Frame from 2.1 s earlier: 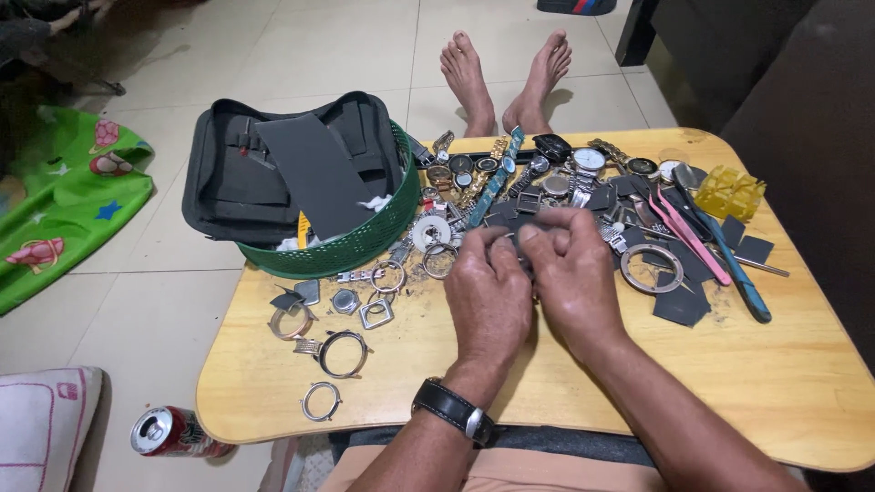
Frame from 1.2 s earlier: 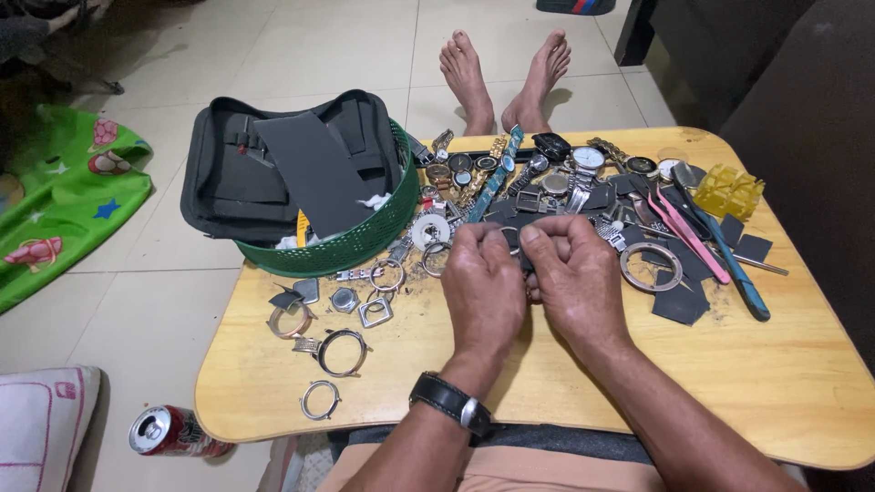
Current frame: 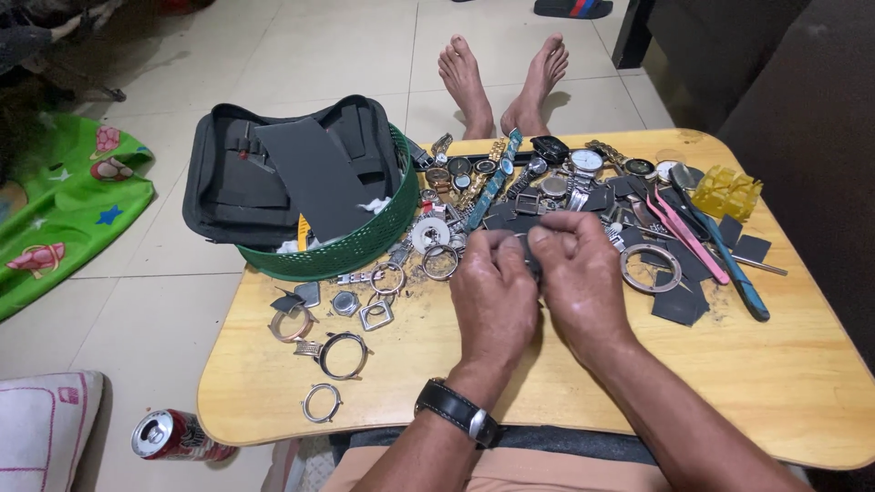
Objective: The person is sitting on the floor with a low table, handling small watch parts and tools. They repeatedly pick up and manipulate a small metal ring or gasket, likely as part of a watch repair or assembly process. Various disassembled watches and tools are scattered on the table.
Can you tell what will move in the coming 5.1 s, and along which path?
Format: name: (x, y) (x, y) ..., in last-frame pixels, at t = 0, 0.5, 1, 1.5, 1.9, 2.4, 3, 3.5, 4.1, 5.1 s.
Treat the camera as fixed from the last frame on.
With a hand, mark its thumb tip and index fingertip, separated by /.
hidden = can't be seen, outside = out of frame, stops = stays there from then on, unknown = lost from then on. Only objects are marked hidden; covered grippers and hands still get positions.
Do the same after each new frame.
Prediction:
left hand: (513, 243)/(518, 242) (507, 242)/(514, 245) (508, 244)/(516, 244) (501, 244)/(508, 230) (506, 243)/(513, 241) (506, 241)/(507, 244) (494, 240)/(502, 237) (501, 244)/(514, 245) (505, 245)/(518, 248) (508, 247)/(517, 248)
right hand: (536, 233)/(543, 217) (530, 227)/(539, 215) (537, 216)/(543, 209) (523, 229)/(533, 214) (527, 232)/(534, 217) (527, 230)/(534, 213) (518, 241)/(522, 224) (534, 231)/(534, 226) (530, 238)/(527, 235) (532, 241)/(528, 239)

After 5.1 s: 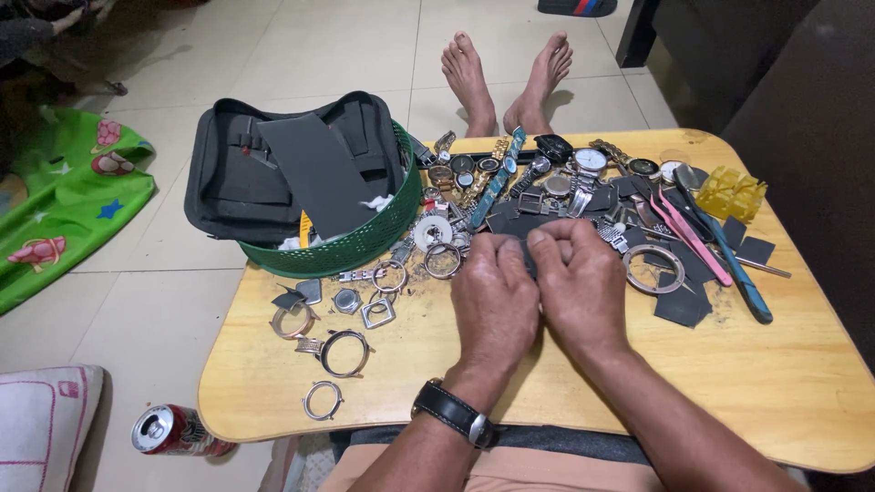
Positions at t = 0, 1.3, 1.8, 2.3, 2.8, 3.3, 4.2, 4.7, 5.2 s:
small dark sandpaper piece: (528, 257) (524, 253) (531, 249) (526, 249) (521, 254) (539, 239) (525, 251) (526, 251) (519, 253)
left hand: (510, 245)/(519, 247) (507, 240)/(514, 243) (509, 243)/(517, 243) (506, 242)/(510, 232) (496, 238)/(507, 237) (520, 227)/(526, 248) (505, 238)/(519, 240) (507, 240)/(514, 243) (497, 236)/(499, 236)
right hand: (535, 240)/(530, 238) (527, 232)/(529, 229) (543, 224)/(542, 213) (537, 231)/(539, 218) (527, 236)/(525, 223) (547, 225)/(550, 213) (532, 241)/(529, 225) (536, 239)/(527, 228) (527, 246)/(522, 227)

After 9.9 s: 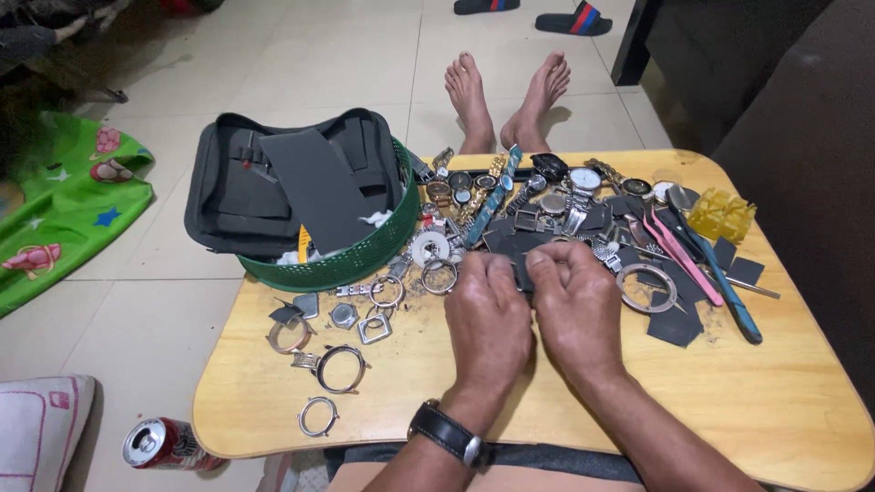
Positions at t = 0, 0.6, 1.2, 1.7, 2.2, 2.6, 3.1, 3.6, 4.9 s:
left hand: (495, 262)/(509, 272) (493, 256)/(504, 262) (497, 254)/(506, 264) (503, 258)/(514, 267) (500, 256)/(514, 268) (491, 252)/(502, 259) (494, 252)/(507, 260) (504, 250)/(513, 253) (494, 242)/(497, 256)
right hand: (532, 258)/(527, 256) (524, 265)/(520, 262) (521, 263)/(519, 261) (532, 254)/(526, 253) (532, 249)/(527, 251) (528, 255)/(520, 258) (523, 257)/(518, 257) (528, 237)/(528, 239) (526, 248)/(520, 250)

